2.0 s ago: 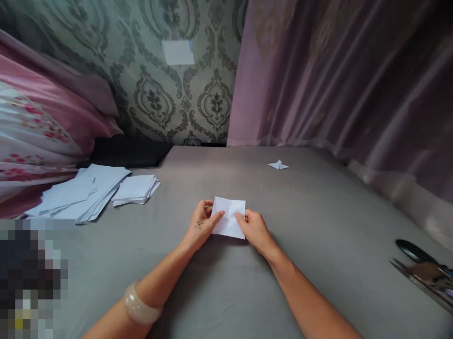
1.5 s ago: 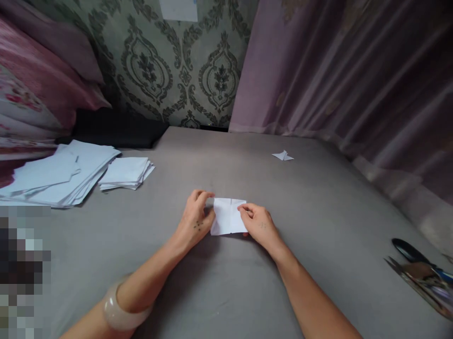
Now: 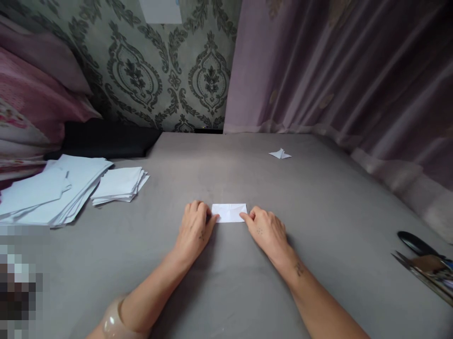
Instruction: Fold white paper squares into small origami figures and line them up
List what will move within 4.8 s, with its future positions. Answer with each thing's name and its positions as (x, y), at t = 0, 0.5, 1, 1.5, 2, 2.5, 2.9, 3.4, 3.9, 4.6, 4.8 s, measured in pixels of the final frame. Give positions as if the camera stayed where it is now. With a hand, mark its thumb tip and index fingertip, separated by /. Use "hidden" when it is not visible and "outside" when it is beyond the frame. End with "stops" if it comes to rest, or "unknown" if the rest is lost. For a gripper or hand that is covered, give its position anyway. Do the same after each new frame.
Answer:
white paper square: (229, 213) (229, 213) (231, 212) (228, 210) (231, 218) (233, 222) (233, 218) (233, 218) (235, 218) (226, 209) (228, 210)
left hand: (216, 214)/(211, 215) (219, 224)/(227, 213) (224, 223)/(227, 224) (219, 211)/(220, 214) (216, 224)/(230, 222) (224, 227)/(229, 229) (226, 218)/(224, 226) (227, 218)/(221, 223) (231, 229)/(239, 223) (219, 206)/(224, 211) (224, 211)/(224, 216)
right hand: (245, 214)/(251, 222) (238, 226)/(227, 213) (256, 225)/(247, 226) (240, 207)/(241, 199) (241, 216)/(240, 205) (248, 239)/(240, 208) (238, 218)/(242, 229) (238, 220)/(243, 229) (241, 222)/(239, 217) (235, 215)/(234, 206) (233, 218)/(230, 219)

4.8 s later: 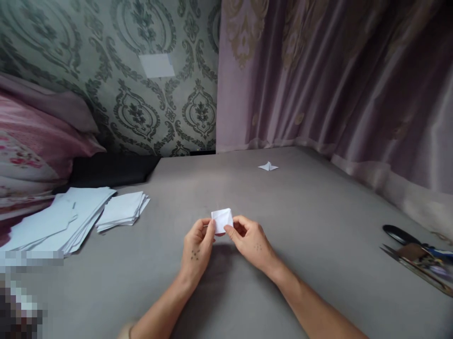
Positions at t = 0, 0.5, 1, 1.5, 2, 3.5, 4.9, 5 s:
white paper square: (222, 220) (217, 227) (226, 226) (223, 229) (222, 227) (222, 228) (223, 228) (226, 229)
left hand: (217, 222)/(219, 227) (217, 221)/(223, 224) (225, 229)/(224, 234) (214, 232)/(220, 234) (217, 232)/(217, 236) unknown
right hand: (226, 227)/(225, 230) (224, 228)/(221, 236) (232, 219)/(231, 224) (235, 229)/(230, 234) (231, 227)/(231, 234) (237, 236)/(222, 230) (225, 227)/(223, 224) (226, 227)/(224, 224)

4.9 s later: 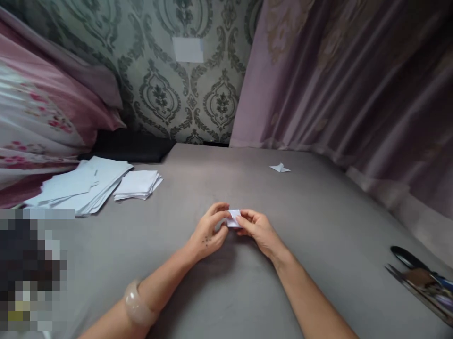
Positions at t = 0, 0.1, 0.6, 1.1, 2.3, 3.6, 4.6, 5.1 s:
white paper square: (234, 218) (236, 219) (234, 217) (234, 219) (229, 215) (223, 217) (232, 211) (227, 206)
left hand: (226, 224)/(235, 220) (225, 225)/(236, 220) (229, 221)/(236, 219) (232, 222)/(236, 211) (231, 215)/(231, 203) (228, 211)/(225, 207) (220, 212)/(214, 196) (222, 215)/(219, 211)
right hand: (237, 216)/(233, 214) (237, 217)/(234, 214) (236, 220)/(233, 214) (238, 216)/(232, 217) (237, 214)/(234, 216) (234, 216)/(234, 214) (253, 213)/(247, 207) (236, 225)/(232, 224)

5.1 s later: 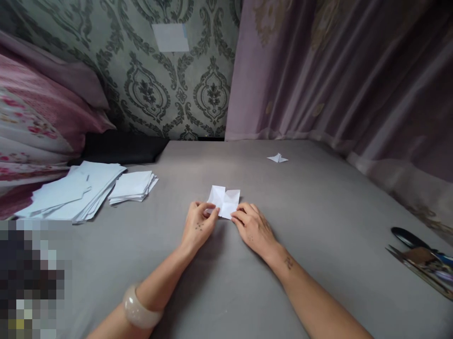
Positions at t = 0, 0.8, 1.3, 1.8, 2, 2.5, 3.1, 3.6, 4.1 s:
left hand: (219, 210)/(216, 207) (224, 218)/(224, 219) (224, 215)/(222, 217) (225, 215)/(225, 217) (225, 214)/(224, 218) (225, 219)/(230, 222) (230, 219)/(231, 223) (234, 215)/(231, 221) (236, 213)/(232, 221)
right hand: (234, 220)/(230, 218) (237, 219)/(234, 222) (238, 216)/(237, 220) (245, 216)/(243, 218) (248, 213)/(243, 213) (246, 221)/(235, 223) (247, 229)/(235, 226) (249, 228)/(237, 228) (252, 227)/(238, 223)

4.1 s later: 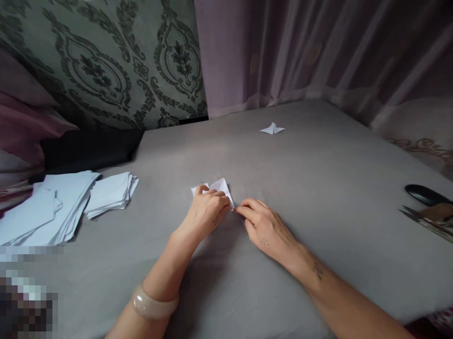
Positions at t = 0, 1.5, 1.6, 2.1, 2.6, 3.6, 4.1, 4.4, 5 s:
left hand: (230, 204)/(227, 212) (229, 204)/(227, 211) (226, 206)/(225, 211) (202, 204)/(210, 209) (202, 203)/(214, 209) (212, 209)/(220, 210) (224, 213)/(213, 212) (207, 208)/(203, 218) (203, 200)/(205, 210)
right hand: (250, 216)/(234, 214) (243, 216)/(228, 213) (241, 218)/(228, 217) (227, 229)/(224, 217) (225, 228)/(222, 211) (224, 227)/(220, 214) (224, 225)/(223, 220) (224, 227)/(218, 215) (223, 226)/(217, 212)

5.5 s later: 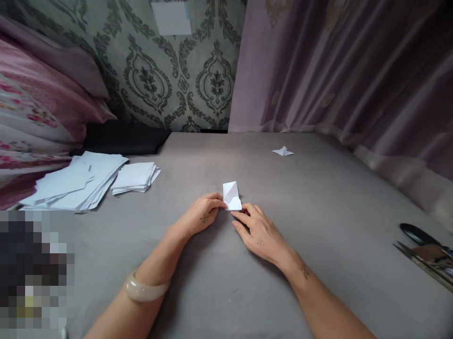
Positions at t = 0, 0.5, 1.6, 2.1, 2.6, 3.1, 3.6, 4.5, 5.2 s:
white paper square: (231, 197) (232, 198) (230, 196) (231, 197) (236, 220) (240, 227) (243, 233) (245, 246) (243, 233)
left hand: (219, 206)/(229, 209) (214, 210)/(233, 212) (212, 204)/(223, 208) (221, 203)/(230, 198) (236, 211)/(241, 212) (239, 218)/(247, 218) (245, 221)/(252, 223) (249, 233)/(248, 238) (243, 225)/(242, 228)
right hand: (236, 222)/(230, 214) (252, 214)/(243, 212) (239, 213)/(239, 214) (242, 209)/(240, 214) (252, 219)/(246, 217) (253, 225)/(246, 223) (254, 223)/(253, 226) (254, 232)/(255, 237) (250, 229)/(250, 227)

